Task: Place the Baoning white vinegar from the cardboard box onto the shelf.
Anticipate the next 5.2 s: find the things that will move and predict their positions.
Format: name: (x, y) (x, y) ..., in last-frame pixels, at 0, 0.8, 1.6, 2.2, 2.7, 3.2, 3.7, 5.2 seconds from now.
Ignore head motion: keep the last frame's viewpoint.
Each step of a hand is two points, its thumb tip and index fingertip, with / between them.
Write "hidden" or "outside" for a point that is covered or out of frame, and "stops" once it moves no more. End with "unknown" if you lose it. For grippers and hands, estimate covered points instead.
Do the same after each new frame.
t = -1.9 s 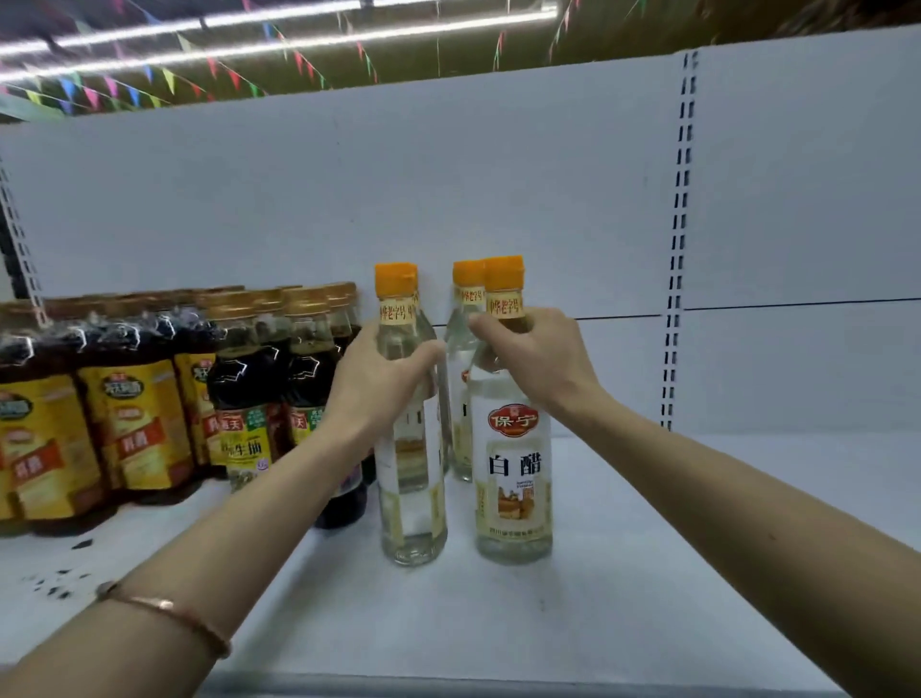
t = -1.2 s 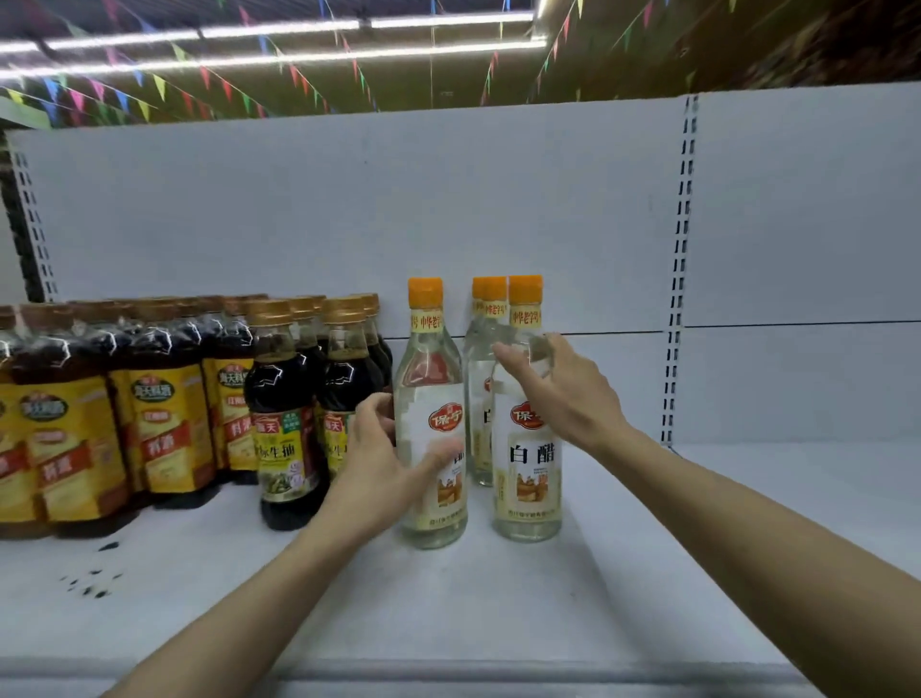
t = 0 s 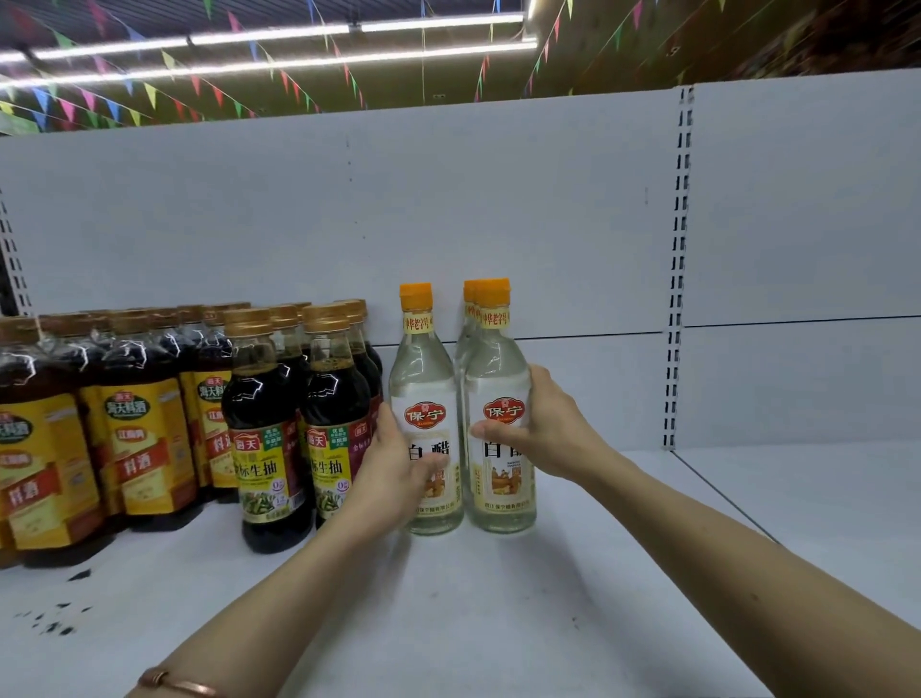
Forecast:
left hand: (441, 451)/(411, 399) (407, 498)/(403, 467) unknown
right hand: (469, 425)/(502, 373) (434, 472)/(482, 429) unknown

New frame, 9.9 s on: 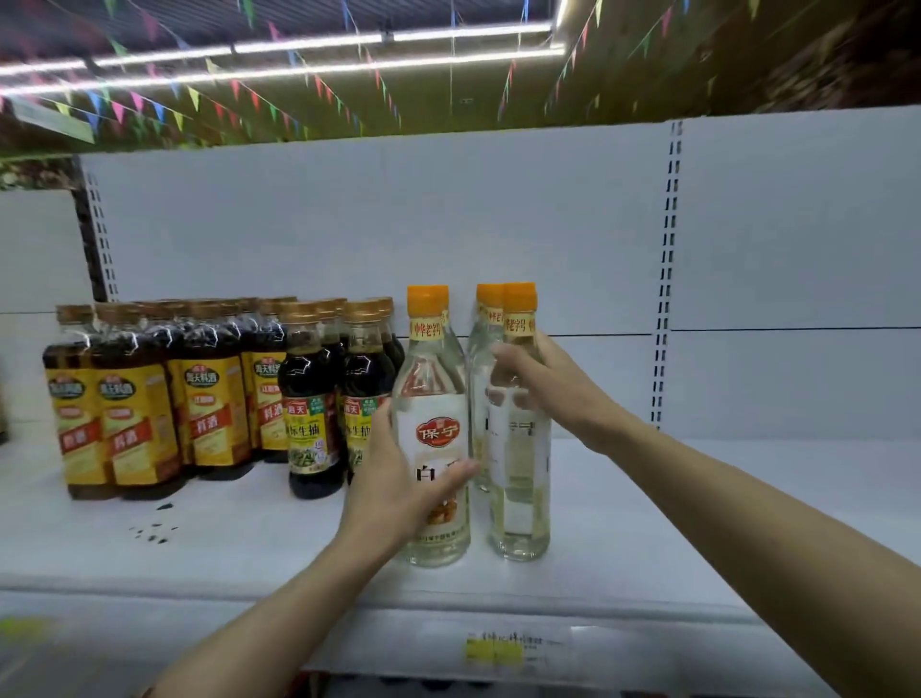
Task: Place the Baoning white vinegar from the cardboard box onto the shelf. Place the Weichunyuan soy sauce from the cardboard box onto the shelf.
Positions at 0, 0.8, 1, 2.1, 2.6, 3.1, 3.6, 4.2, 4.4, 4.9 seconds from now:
clear white vinegar bottle with orange cap: (432, 433) (433, 420) (435, 417) (434, 410) (430, 423) stops
clear white vinegar bottle with orange cap: (520, 430) (506, 422) (500, 415) (502, 412) (476, 455) stops
left hand: (481, 465)/(413, 403) (463, 492)/(416, 433) (465, 481)/(419, 428) (467, 480)/(405, 437) (328, 610)/(336, 591) outside unknown
right hand: (487, 340)/(481, 347) (491, 470)/(514, 381) (478, 458)/(514, 376) (477, 464)/(520, 437) (354, 611)/(389, 534) outside unknown

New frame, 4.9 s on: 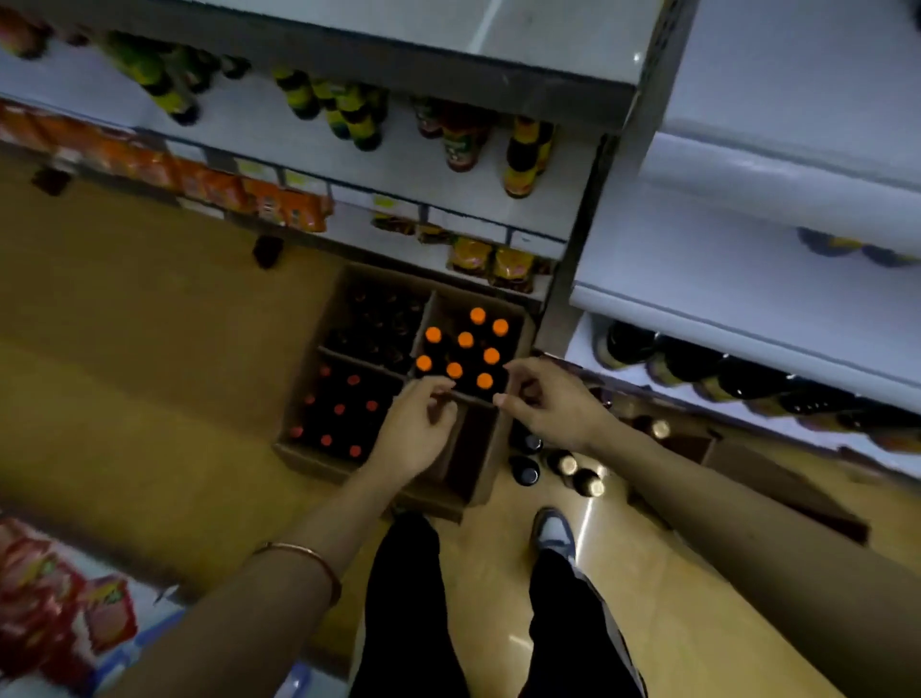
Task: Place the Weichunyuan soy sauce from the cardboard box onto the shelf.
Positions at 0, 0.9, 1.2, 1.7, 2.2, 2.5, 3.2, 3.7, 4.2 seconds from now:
dark soy sauce bottle with orange cap and label: (455, 374) (456, 375) (457, 379) (450, 382) (452, 349) (456, 321) hidden hidden hidden
dark soy sauce bottle with orange cap and label: (485, 384) (485, 384) (478, 391) (483, 395) (502, 355) (530, 330) hidden hidden hidden
left hand: (451, 400)/(451, 379) (457, 382)/(458, 362) (460, 389)/(469, 367) (464, 387)/(465, 371) (475, 353)/(469, 348) (507, 298)/(486, 309) unknown
right hand: (493, 396)/(503, 366) (486, 396)/(488, 371) (479, 392)/(471, 373) (477, 397)/(474, 377) (495, 346)/(503, 339) (528, 292)/(541, 306) unknown

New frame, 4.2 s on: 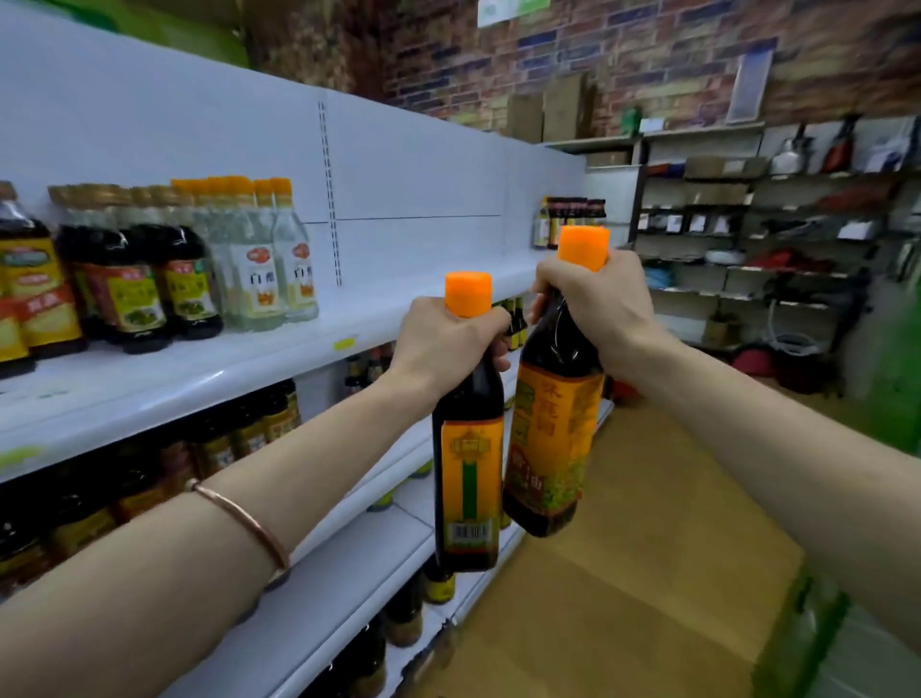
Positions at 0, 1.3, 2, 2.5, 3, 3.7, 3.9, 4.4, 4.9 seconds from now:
dark soy sauce bottle with orange cap and label: (468, 432) (494, 253) (398, 232) (363, 234) (352, 236) (336, 237) (329, 235) (320, 236) (316, 236)
dark soy sauce bottle with orange cap and label: (558, 394) (507, 244) (417, 231) (374, 237) (361, 238) (348, 240) (342, 239) (332, 239) (328, 239)
left hand: (501, 324)/(500, 343) (478, 208)/(481, 214) (374, 191)/(373, 196) (331, 199)/(328, 208) (331, 200)/(310, 194) (323, 240)/(294, 221) (313, 240)/(287, 221) (304, 239)/(276, 218) (303, 240)/(274, 220)
right hand: (534, 284)/(536, 286) (490, 195)/(495, 197) (392, 190)/(397, 191) (341, 204)/(345, 209) (330, 208)/(335, 222) (334, 247)/(326, 226) (327, 247)/(319, 226) (315, 248)/(312, 230) (313, 246)/(316, 228)

